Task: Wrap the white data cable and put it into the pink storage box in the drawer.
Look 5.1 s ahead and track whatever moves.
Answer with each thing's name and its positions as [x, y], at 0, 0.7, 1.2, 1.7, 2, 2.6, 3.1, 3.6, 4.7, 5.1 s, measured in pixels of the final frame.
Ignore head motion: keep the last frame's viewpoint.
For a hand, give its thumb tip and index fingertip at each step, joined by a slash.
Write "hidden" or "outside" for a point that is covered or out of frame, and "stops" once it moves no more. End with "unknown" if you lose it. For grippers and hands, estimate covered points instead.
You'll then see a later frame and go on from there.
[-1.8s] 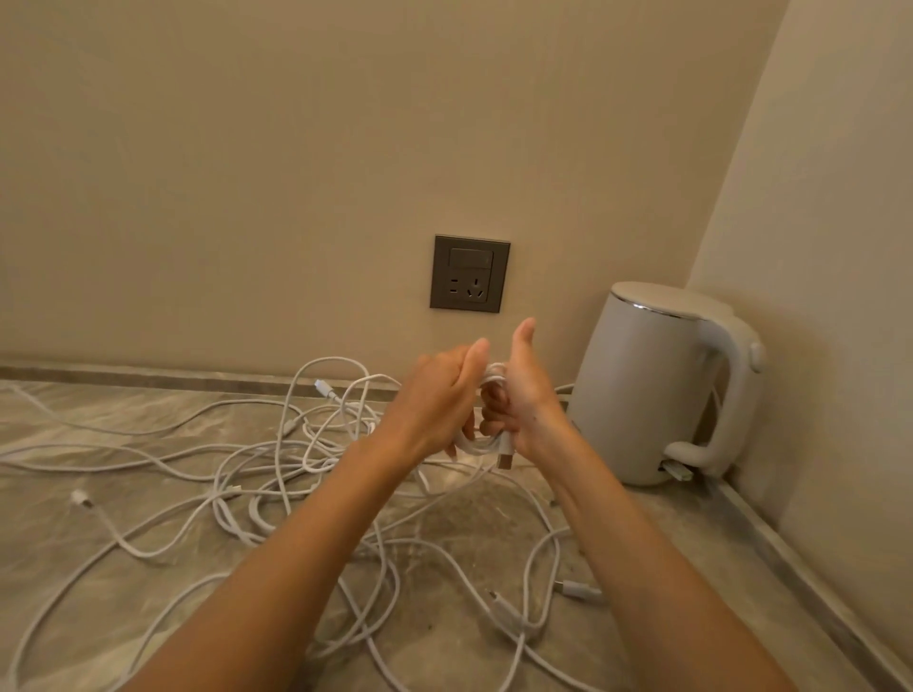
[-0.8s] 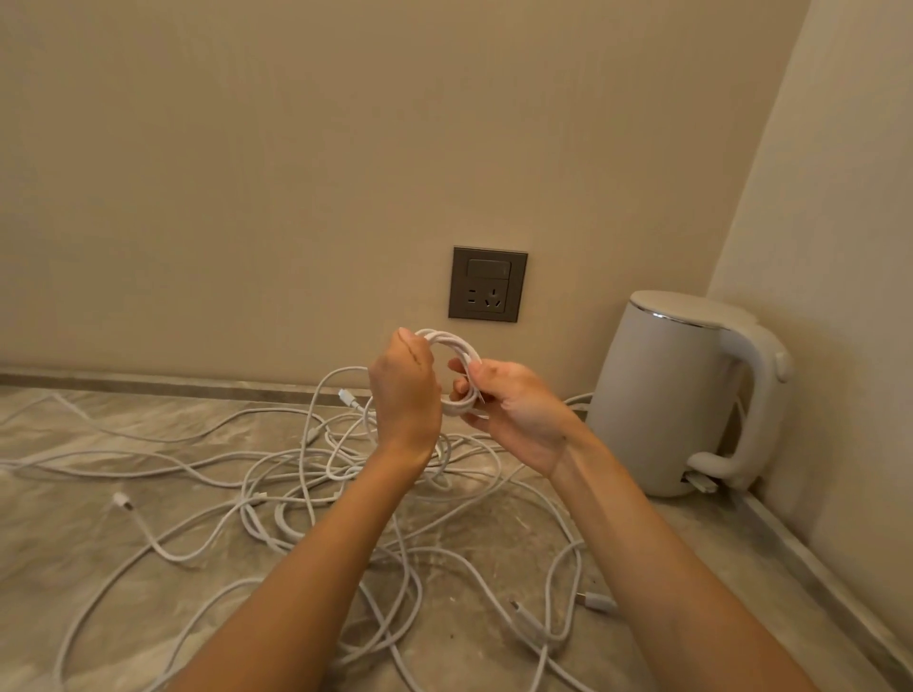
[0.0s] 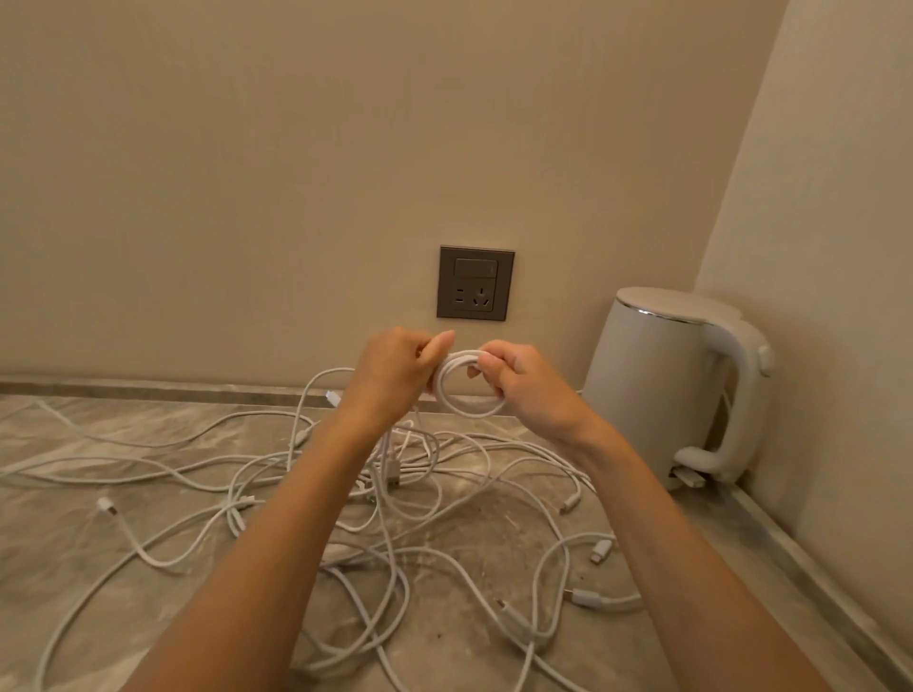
white data cable: [468, 381] [532, 329] [551, 319] [519, 376] [496, 430] [494, 411] [554, 325] [535, 325] [495, 393] [496, 386]
left hand: [448, 328]/[438, 376] [530, 329]/[529, 369] [514, 368]/[509, 400] [471, 376]/[473, 395] [478, 372]/[469, 402] [496, 340]/[489, 368] [528, 360]/[529, 390] [479, 378]/[483, 401] [481, 347]/[487, 345] [491, 355]/[505, 337]
right hand: [473, 349]/[462, 376] [552, 305]/[542, 332] [576, 307]/[559, 307] [535, 349]/[521, 362] [496, 405]/[510, 426] [495, 385]/[497, 405] [569, 314]/[563, 320] [564, 309]/[548, 313] [480, 365]/[486, 365] [494, 355]/[484, 349]

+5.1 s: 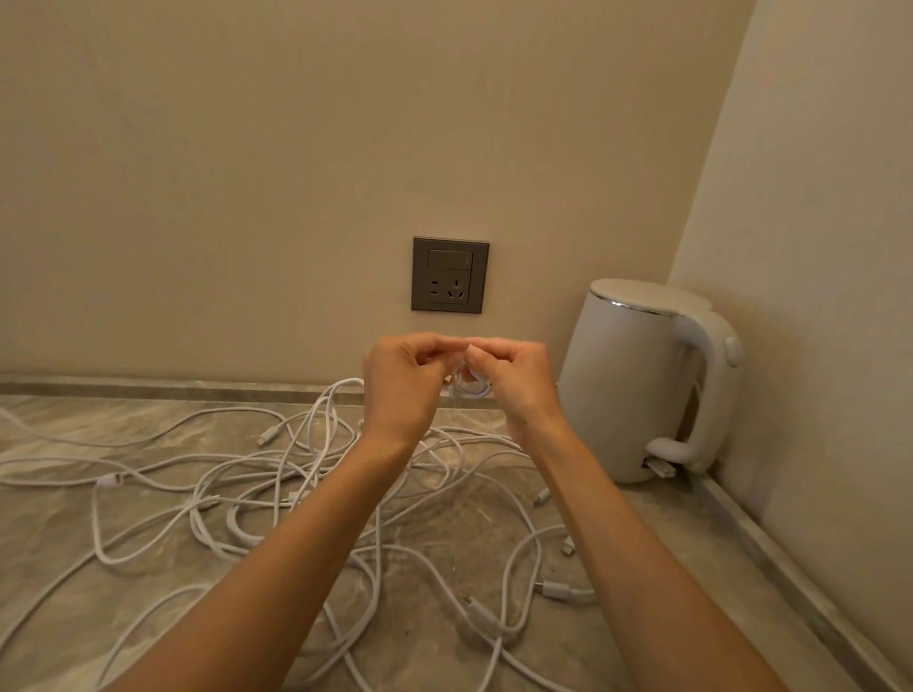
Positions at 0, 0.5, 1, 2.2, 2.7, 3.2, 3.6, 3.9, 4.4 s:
white data cable: [468, 380] [458, 355] [458, 362] [437, 355] [434, 363] [434, 363] [437, 379] [438, 393] [425, 395]
left hand: [462, 348]/[476, 329] [469, 353]/[454, 344] [457, 368]/[453, 367] [430, 335]/[439, 340] [425, 345]/[433, 344] [429, 348]/[417, 327] [430, 342]/[423, 316] [426, 337]/[438, 322] [413, 346]/[419, 352]
right hand: [467, 348]/[457, 342] [467, 343]/[456, 330] [461, 350]/[447, 340] [443, 367]/[428, 351] [444, 360]/[425, 364] [442, 350]/[434, 361] [439, 355]/[416, 373] [430, 357]/[425, 379] [428, 388]/[408, 382]

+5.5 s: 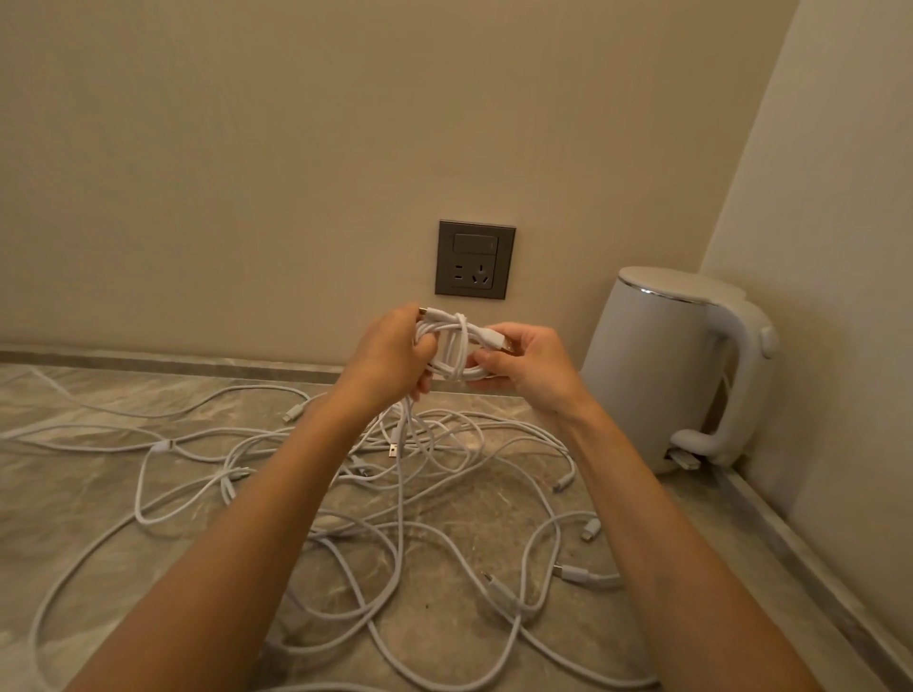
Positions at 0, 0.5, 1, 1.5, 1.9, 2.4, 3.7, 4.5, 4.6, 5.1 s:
white data cable: [455, 347] [366, 327] outside hidden hidden hidden hidden hidden hidden hidden
left hand: [430, 328]/[440, 329] [347, 325]/[353, 316] outside unknown
right hand: [471, 357]/[465, 344] [392, 358]/[388, 325] outside unknown

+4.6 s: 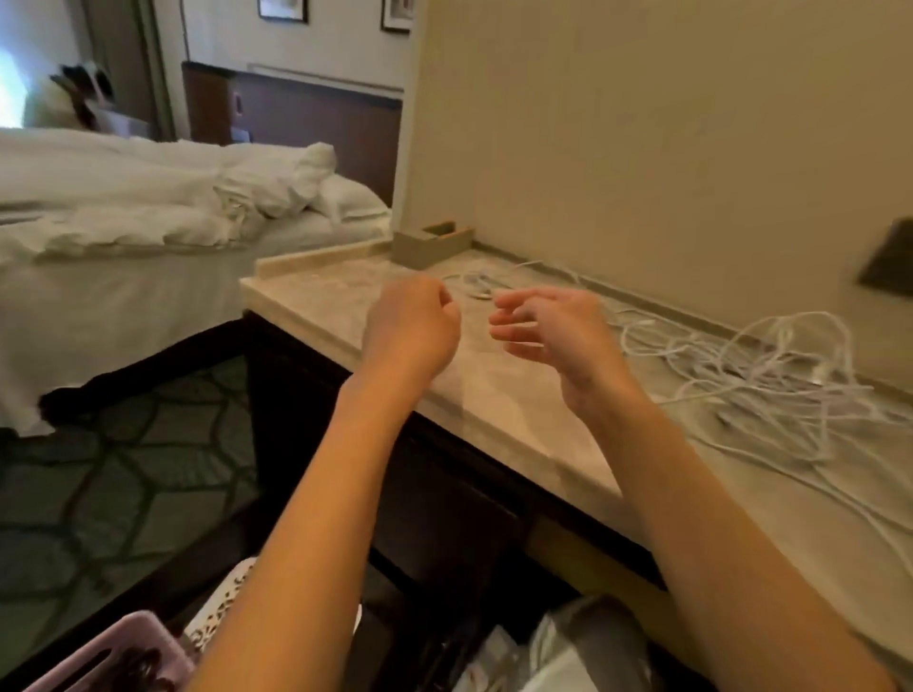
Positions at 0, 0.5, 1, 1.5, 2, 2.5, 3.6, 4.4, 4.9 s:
left hand: [438, 294]/[441, 304] [865, 463]/[875, 458] [892, 503]/[894, 501] [910, 390]/[909, 381] outside outside outside outside outside
right hand: [508, 324]/[479, 312] outside outside outside outside outside outside outside outside

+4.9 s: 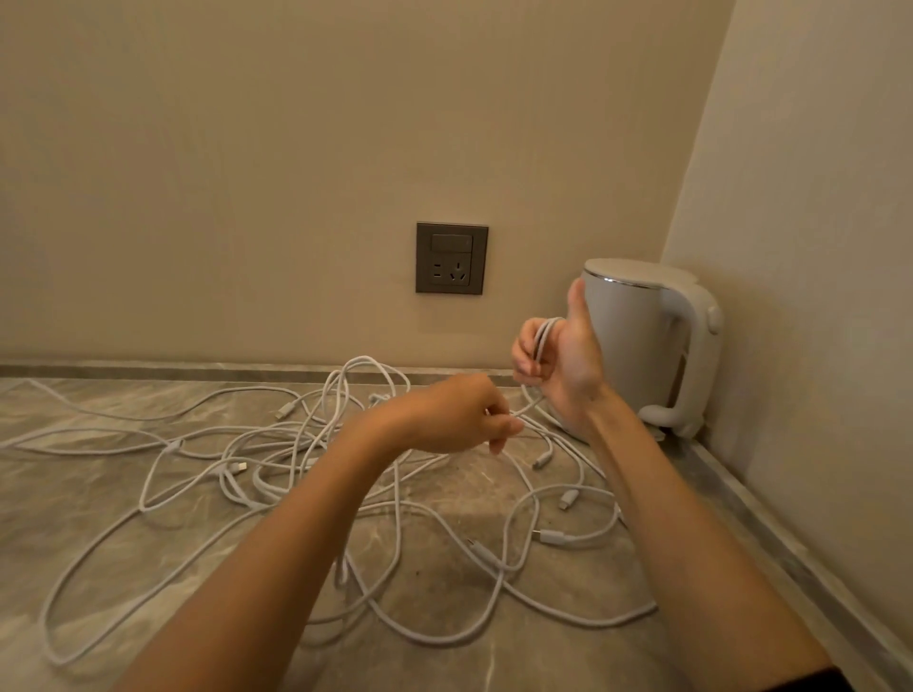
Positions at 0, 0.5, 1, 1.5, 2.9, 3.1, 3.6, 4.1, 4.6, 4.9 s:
white data cable: [541, 347] [513, 359] [498, 331] [526, 370] [507, 382] [538, 361] [507, 370] [492, 354] [509, 334] [491, 353]
left hand: [524, 414]/[500, 448] [497, 358]/[480, 358] [465, 348]/[477, 359] [519, 413]/[521, 444] [504, 406]/[490, 430] [519, 413]/[498, 441] [495, 343]/[484, 372] [484, 320]/[496, 364] [483, 319]/[493, 372] [479, 306]/[465, 366]
right hand: [581, 280]/[533, 350] [526, 287]/[500, 386] [528, 279]/[517, 351] [606, 310]/[569, 327] [552, 280]/[538, 329] [581, 287]/[549, 326] [520, 293]/[494, 386] [517, 286]/[529, 370] [552, 289]/[538, 377] [528, 293]/[514, 361]

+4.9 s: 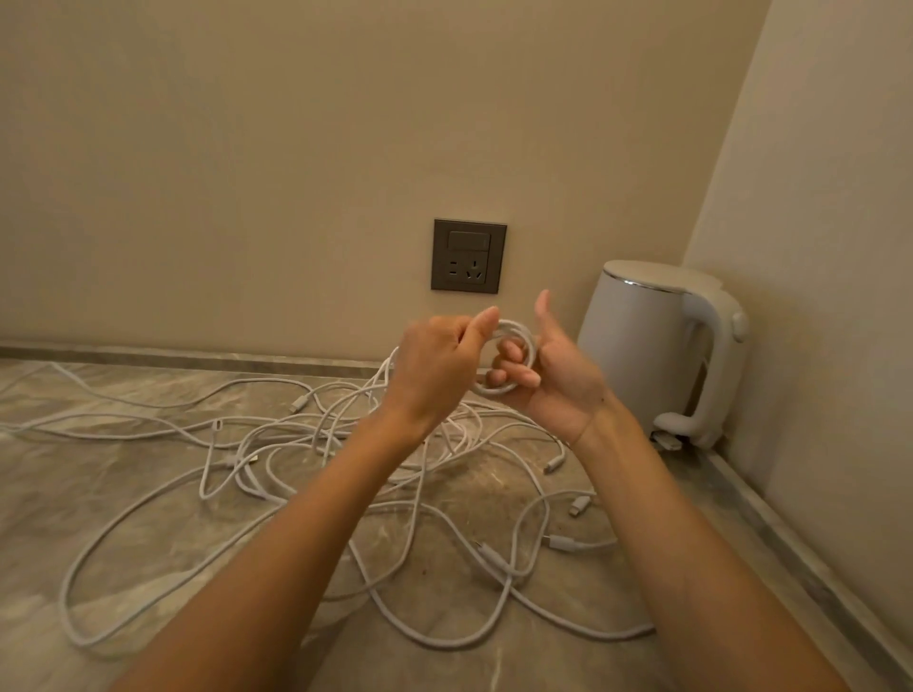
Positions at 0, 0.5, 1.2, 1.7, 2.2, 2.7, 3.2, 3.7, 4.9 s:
white data cable: [506, 354] [484, 377] [559, 314] [540, 298] [503, 361] [511, 363] [541, 294] [525, 296] [487, 322]
left hand: [495, 305]/[480, 366] [488, 322]/[467, 370] [521, 333]/[518, 369] [501, 339]/[511, 283] [461, 354]/[452, 377] [487, 319]/[490, 345] [536, 332]/[544, 347] [506, 330]/[513, 357] [486, 306]/[477, 324]
right hand: [546, 293]/[530, 363] [496, 336]/[491, 364] [588, 294]/[577, 295] [567, 289]/[574, 285] [517, 321]/[542, 333] [508, 332]/[507, 366] [572, 275]/[551, 289] [556, 283]/[553, 280] [509, 313]/[466, 336]

